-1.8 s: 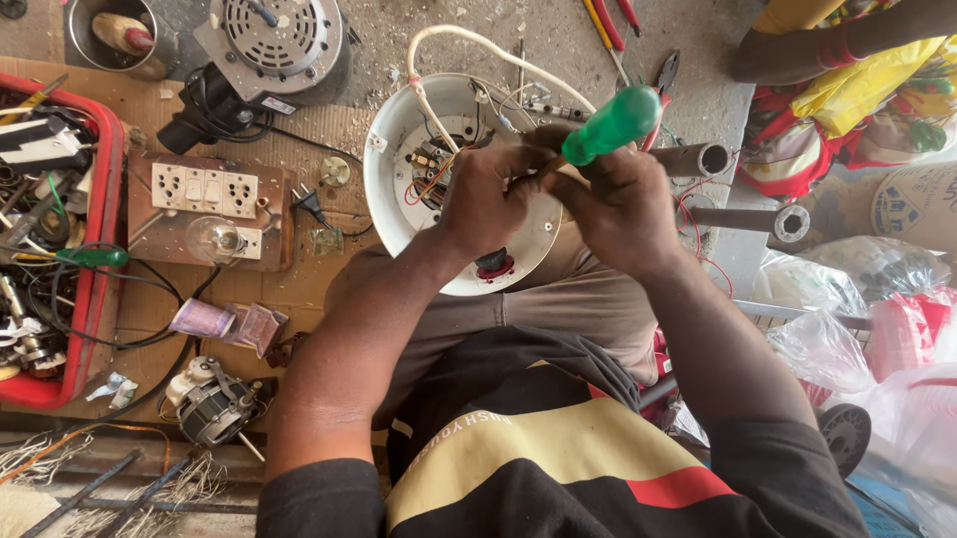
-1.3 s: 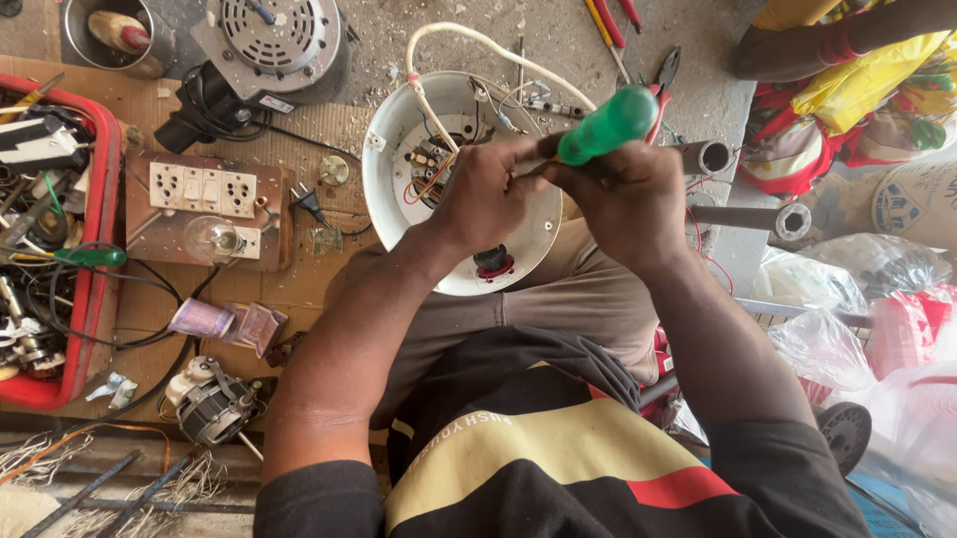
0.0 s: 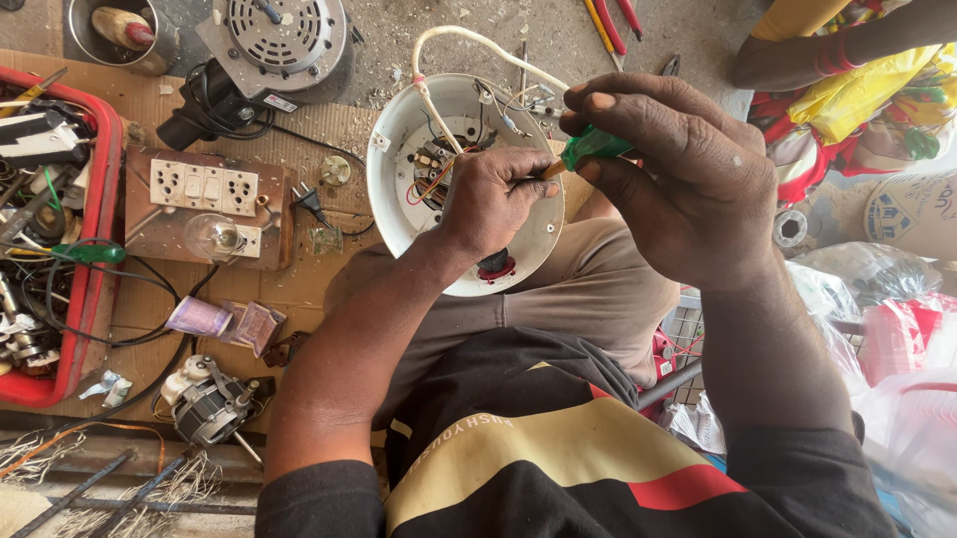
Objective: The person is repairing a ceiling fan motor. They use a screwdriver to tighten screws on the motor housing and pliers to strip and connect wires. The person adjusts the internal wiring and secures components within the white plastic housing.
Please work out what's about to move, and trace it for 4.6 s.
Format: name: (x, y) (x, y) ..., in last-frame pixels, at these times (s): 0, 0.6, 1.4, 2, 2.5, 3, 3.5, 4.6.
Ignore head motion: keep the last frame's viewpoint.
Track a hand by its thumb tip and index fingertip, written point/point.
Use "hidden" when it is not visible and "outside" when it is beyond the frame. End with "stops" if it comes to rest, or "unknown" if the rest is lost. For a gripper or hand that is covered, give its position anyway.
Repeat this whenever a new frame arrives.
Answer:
green-handled screwdriver: (570, 157) (567, 162) (564, 169) (587, 154) (588, 173) (568, 164) (588, 162) (594, 162)
left hand: (554, 186)/(558, 160) (550, 185)/(557, 164) (511, 275)/(498, 273) (517, 272)/(497, 263) (516, 273)/(502, 261) (516, 273)/(497, 254) (520, 281)/(503, 241) (528, 281)/(492, 212)
right hand: (579, 163)/(591, 104) (581, 177)/(592, 111) (551, 188)/(587, 126) (568, 160)/(602, 89) (560, 159)/(601, 93) (542, 170)/(552, 117) (579, 139)/(616, 73) (574, 138)/(611, 71)

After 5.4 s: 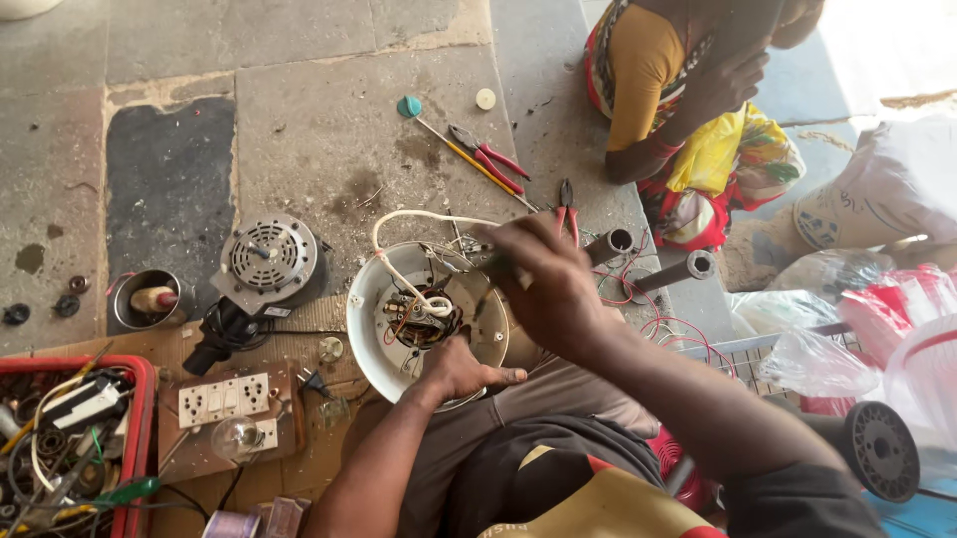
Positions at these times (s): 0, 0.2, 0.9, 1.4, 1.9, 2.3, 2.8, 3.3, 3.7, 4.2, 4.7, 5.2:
green-handled screwdriver: (492, 275) (491, 270) (462, 297) (483, 281) (495, 269) (489, 260) (401, 329) (395, 336) (391, 342) (378, 349) (380, 345) (369, 348)
round white plastic motor housing with wiring and cord: (428, 324) (427, 325) (427, 324) (428, 324) (428, 322) (424, 320) (412, 317) stops
left hand: (519, 382)/(466, 352) (521, 384)/(470, 351) (521, 380)/(468, 345) (519, 379)/(478, 349) (517, 376)/(470, 355) (507, 366)/(484, 322) (423, 351)/(417, 331) (417, 353)/(406, 334) (416, 356)/(405, 336) (401, 363)/(399, 352) (393, 361)/(383, 348) (389, 360)/(389, 357)
right hand: (483, 270)/(480, 230) (493, 254)/(479, 230) (477, 308)/(452, 283) (487, 283)/(469, 250) (492, 278)/(486, 237) (493, 253)/(470, 186) (385, 335)/(344, 297) (385, 337)/(341, 320) (379, 351)/(338, 315) (389, 370)/(373, 333) (369, 375)/(362, 327) (356, 380)/(342, 320)

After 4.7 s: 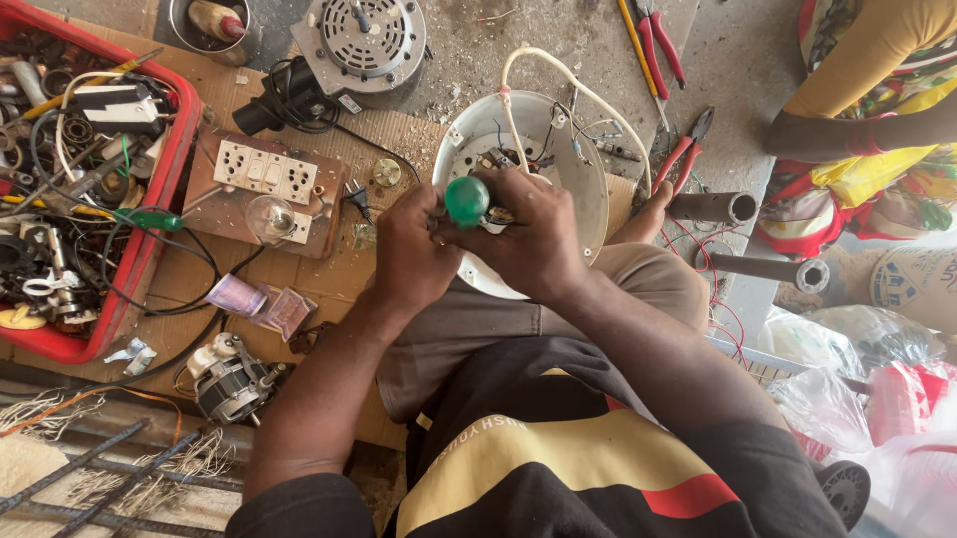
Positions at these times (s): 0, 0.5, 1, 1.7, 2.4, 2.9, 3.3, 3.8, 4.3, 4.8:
green-handled screwdriver: (464, 206) (453, 205) hidden hidden hidden hidden hidden hidden hidden (489, 178)
round white plastic motor housing with wiring and cord: (520, 194) (520, 194) (530, 198) (604, 223) (596, 226) (552, 210) (527, 210) (522, 210) (520, 205) (512, 205)
left hand: (465, 228)/(462, 210) (457, 223)/(460, 220) (471, 261)/(460, 217) (469, 215)/(455, 192) (451, 213)/(429, 173) (438, 215)/(417, 183) (438, 207)/(425, 177) (440, 227)/(462, 192) (424, 218)/(408, 190) (438, 211)/(451, 193)
right hand: (444, 234)/(460, 179) (435, 235)/(451, 163) (449, 246)/(429, 196) (434, 242)/(419, 197) (436, 252)/(413, 221) (426, 237)/(414, 196) (454, 203)/(464, 148) (450, 218)/(444, 166) (434, 242)/(411, 205) (480, 177)/(490, 117)

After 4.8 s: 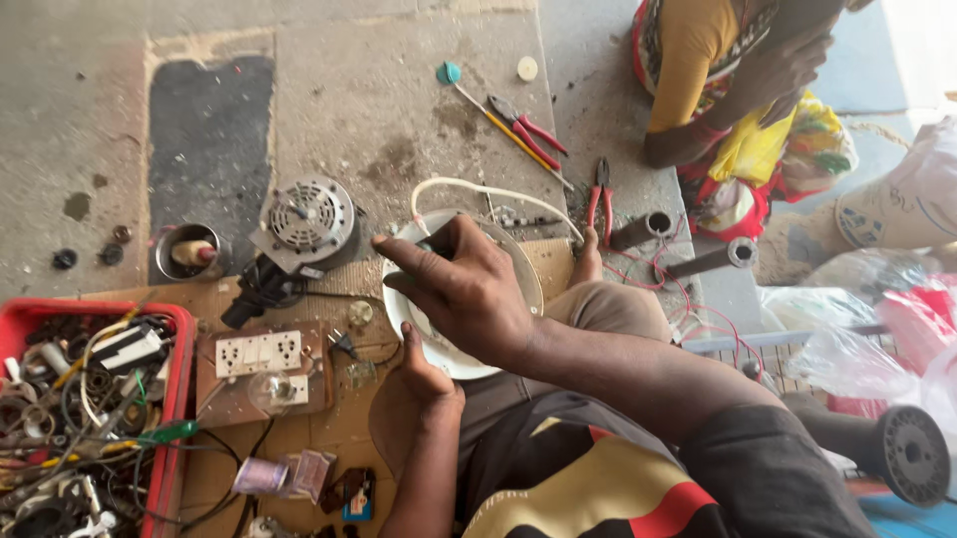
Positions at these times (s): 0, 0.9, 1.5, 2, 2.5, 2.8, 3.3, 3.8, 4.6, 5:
green-handled screwdriver: (413, 282) hidden hidden hidden hidden hidden hidden hidden hidden (406, 321)
round white plastic motor housing with wiring and cord: (462, 294) (464, 294) (464, 293) (463, 294) (466, 293) (465, 292) (467, 292) (467, 293) (471, 290) (479, 285)
left hand: (410, 325)/(418, 306) (407, 323)/(417, 302) (443, 336)/(435, 319) (399, 325)/(414, 304) (410, 330)/(419, 308) (410, 331)/(423, 307) (410, 325)/(424, 306) (410, 326)/(425, 307) (417, 326)/(425, 303) (414, 326)/(429, 310)
right hand: (407, 285)/(394, 241) (401, 309)/(377, 276) (403, 303)/(387, 260) (408, 289)/(391, 253) (406, 354)/(361, 319) (405, 304)/(381, 257) (418, 333)/(384, 303) (399, 342)/(359, 323) (412, 350)/(371, 335) (409, 326)/(368, 292)

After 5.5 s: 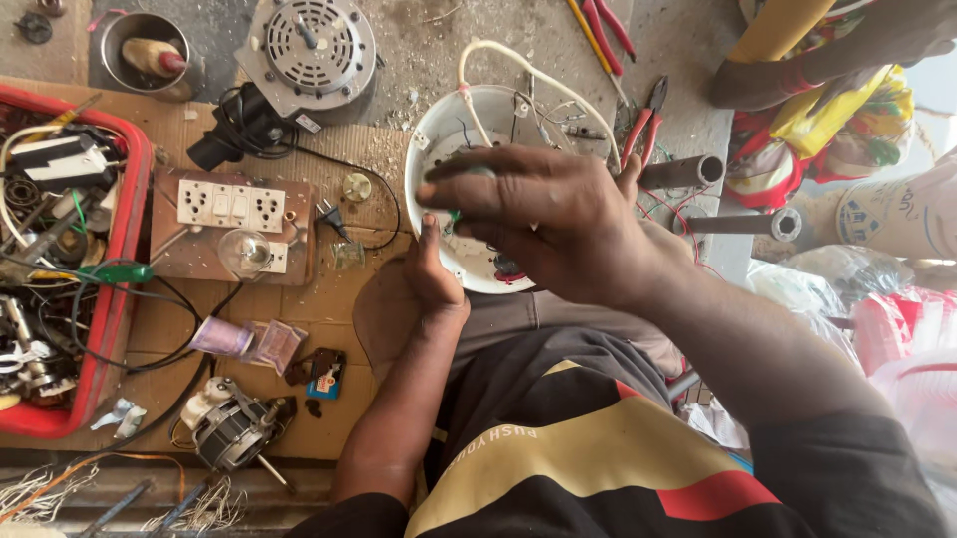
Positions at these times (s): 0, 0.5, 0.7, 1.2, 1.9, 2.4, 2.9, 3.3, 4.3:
green-handled screwdriver: (458, 218) (467, 209) (475, 193) (475, 186) (464, 201) (468, 175) (462, 174) (453, 208) hidden
right hand: (472, 222)/(454, 185) (468, 251)/(436, 223) (460, 202)/(464, 146) (458, 188)/(466, 123) (422, 185)/(422, 120) (455, 175)/(453, 103) (453, 172)/(445, 109) (465, 250)/(422, 242) (483, 247)/(455, 209)

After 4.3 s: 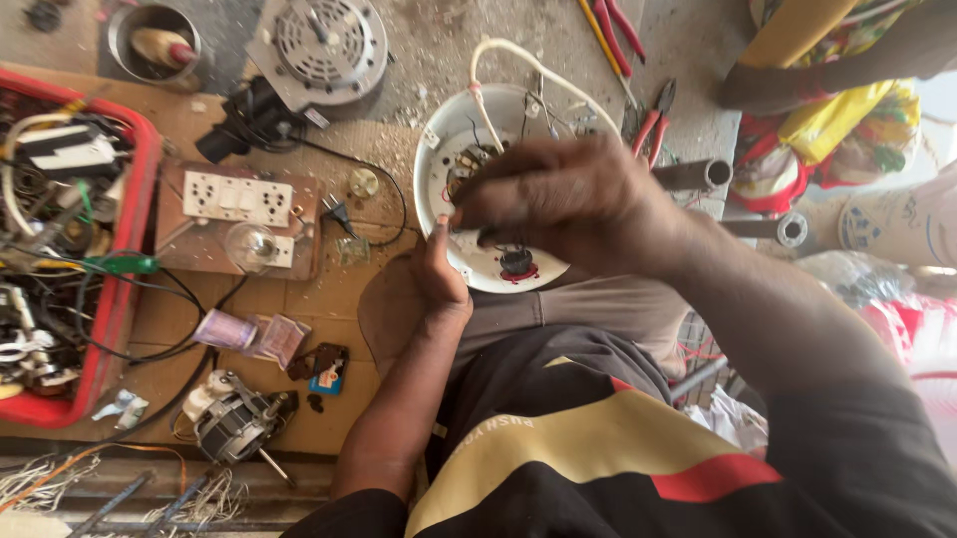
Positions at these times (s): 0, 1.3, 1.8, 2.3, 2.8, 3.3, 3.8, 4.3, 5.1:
green-handled screwdriver: hidden (475, 108) (461, 91) (452, 100) (452, 95) (452, 90) (452, 85) (430, 109) (420, 100)
round white plastic motor housing with wiring and cord: (507, 188) (510, 191) (503, 197) (507, 199) (491, 210) (475, 216) (487, 224) stops
left hand: (438, 220)/(449, 203) (461, 170)/(451, 127) (463, 141)/(458, 112) (454, 148)/(443, 126) (416, 153)/(421, 146) (429, 131)/(407, 100) (441, 131)/(449, 138) (443, 148)/(431, 132) (443, 145)/(421, 107)
right hand: (493, 248)/(467, 210) (486, 110)/(481, 20) (469, 90)/(452, 15) (445, 92)/(417, 11) (360, 97)/(327, 28) (363, 83)/(322, 29) (428, 39)/outside (418, 83)/(417, 126) (424, 121)/(436, 132)

